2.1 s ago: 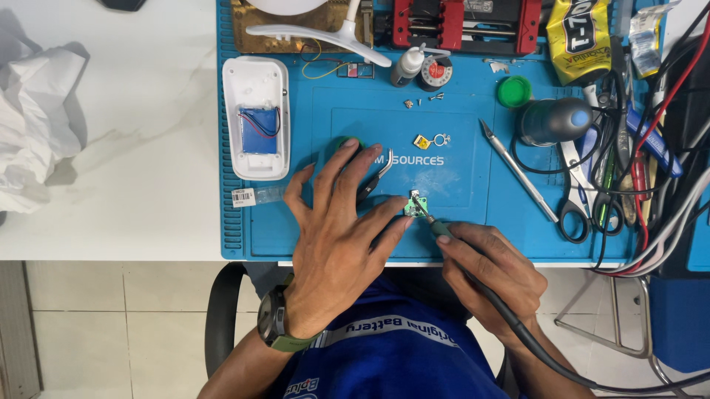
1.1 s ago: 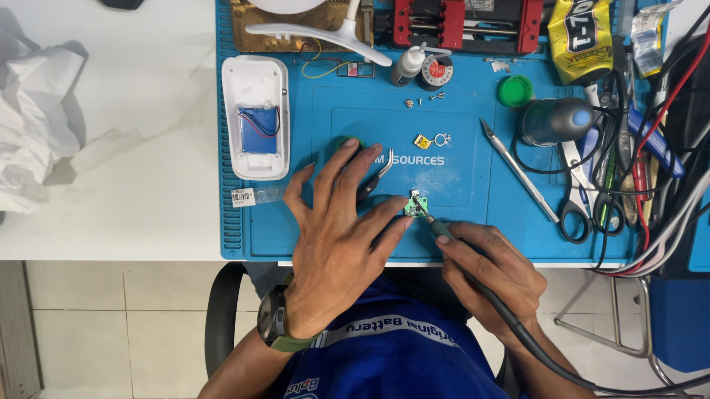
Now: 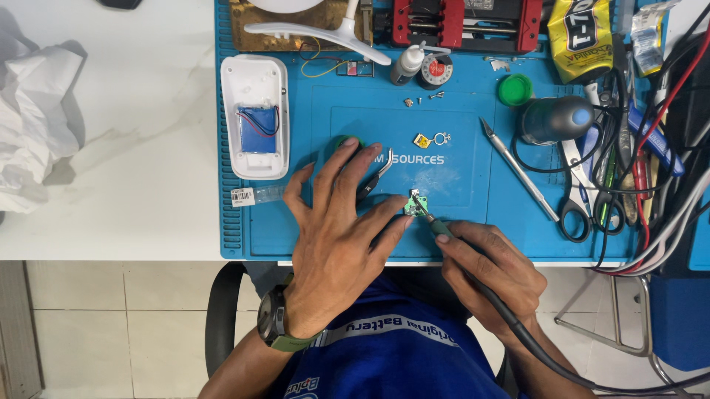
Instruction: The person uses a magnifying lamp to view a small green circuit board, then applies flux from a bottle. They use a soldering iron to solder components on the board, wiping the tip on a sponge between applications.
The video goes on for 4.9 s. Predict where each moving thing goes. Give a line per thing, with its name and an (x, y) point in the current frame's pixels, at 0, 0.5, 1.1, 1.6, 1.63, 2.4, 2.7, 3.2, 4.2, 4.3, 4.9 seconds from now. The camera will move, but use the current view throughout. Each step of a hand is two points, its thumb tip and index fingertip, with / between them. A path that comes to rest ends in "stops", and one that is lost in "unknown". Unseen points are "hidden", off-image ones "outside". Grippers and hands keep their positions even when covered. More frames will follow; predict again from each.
soldering iron with green grip: (457, 247) (457, 247) (457, 248) (490, 253) (492, 253) (509, 253) (506, 254) (512, 258) (511, 255) (513, 253) (693, 181)
left hand: (411, 213)/(403, 204) (411, 213)/(403, 203) (411, 214)/(403, 204) (409, 214)/(404, 201) (409, 214)/(404, 202) (344, 210)/(345, 202) (327, 218)/(342, 197) outside outside outside (544, 36)/outside
right hand: (441, 253)/(440, 238) (441, 252)/(441, 238) (442, 253)/(441, 239) (472, 252)/(488, 239) (474, 252)/(491, 238) (495, 255)/(508, 234) (492, 251)/(499, 232) (498, 253)/(502, 231) (494, 252)/(500, 231) (498, 252)/(505, 228) (677, 199)/(666, 141)

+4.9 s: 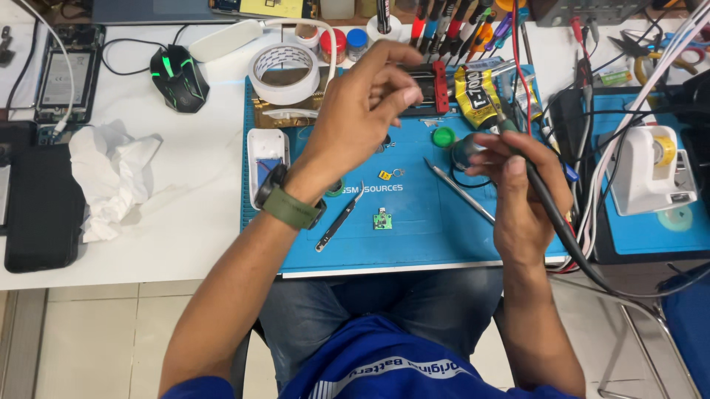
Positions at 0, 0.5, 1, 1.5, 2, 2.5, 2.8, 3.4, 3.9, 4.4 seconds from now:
soldering iron with green grip: (521, 153) (406, 115) (374, 137) (421, 149) (414, 148) (423, 162) (441, 158) (526, 147) (438, 174) (436, 170)
small solder wire spool with red label: (380, 133) (375, 137) (343, 172) (341, 169) (339, 165) stops
left hand: (415, 90)/(421, 64) (356, 138)/(357, 124) (308, 159)/(301, 144) (331, 172)/(323, 153) (367, 202)/(345, 157) (376, 196)/(378, 189) (374, 200)/(377, 198) (362, 224)/(362, 218) (348, 213)/(349, 204) (345, 214)/(347, 206)
right hand: (511, 162)/(506, 137) (378, 153)/(389, 112) (345, 173)/(351, 139) (403, 167)/(392, 157) (380, 170)/(388, 156) (390, 179)/(400, 170) (408, 180)/(416, 165) (508, 155)/(513, 128) (428, 175)/(422, 167) (428, 168)/(424, 156)

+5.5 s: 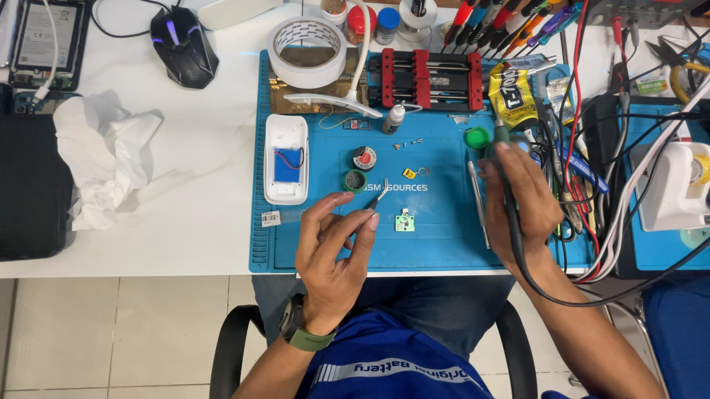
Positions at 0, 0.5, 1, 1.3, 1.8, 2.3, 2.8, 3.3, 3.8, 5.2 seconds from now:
soldering iron with green grip: (504, 155) (517, 176) (480, 136) (473, 134) (464, 134) (462, 134) (462, 135) (460, 132) (463, 138) (458, 266)
left hand: (369, 219)/(372, 213) (371, 221)/(373, 215) (369, 220)/(372, 214) (370, 219)/(373, 213) (369, 218)/(372, 214) (370, 218)/(372, 214) (374, 223)/(375, 216) (376, 224)/(376, 217) (377, 225)/(378, 218) (398, 236)/(399, 230)
right hand: (489, 163)/(494, 149) (509, 177)/(528, 167) (464, 130)/(468, 108) (459, 128)/(461, 109) (459, 134)/(444, 122) (461, 136)/(442, 126) (457, 138)/(445, 127) (455, 136)/(444, 123) (460, 144)/(446, 131) (450, 271)/(453, 251)

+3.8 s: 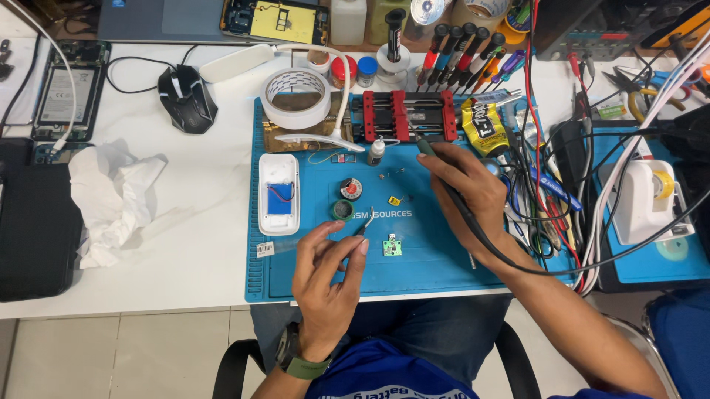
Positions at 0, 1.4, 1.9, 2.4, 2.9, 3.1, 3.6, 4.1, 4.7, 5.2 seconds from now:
soldering iron with green grip: (437, 166) (443, 285) stops
left hand: (363, 249)/(364, 243) (382, 259)/(383, 253) stops
right hand: (436, 172)/(421, 161) (436, 291)/(438, 272) (430, 290)/(433, 274) (429, 291)/(432, 275) (429, 293)/(430, 277) (429, 293)/(431, 277) (429, 294)/(431, 277) (428, 293)/(429, 277) (430, 289)/(433, 272) (430, 289)/(434, 271)

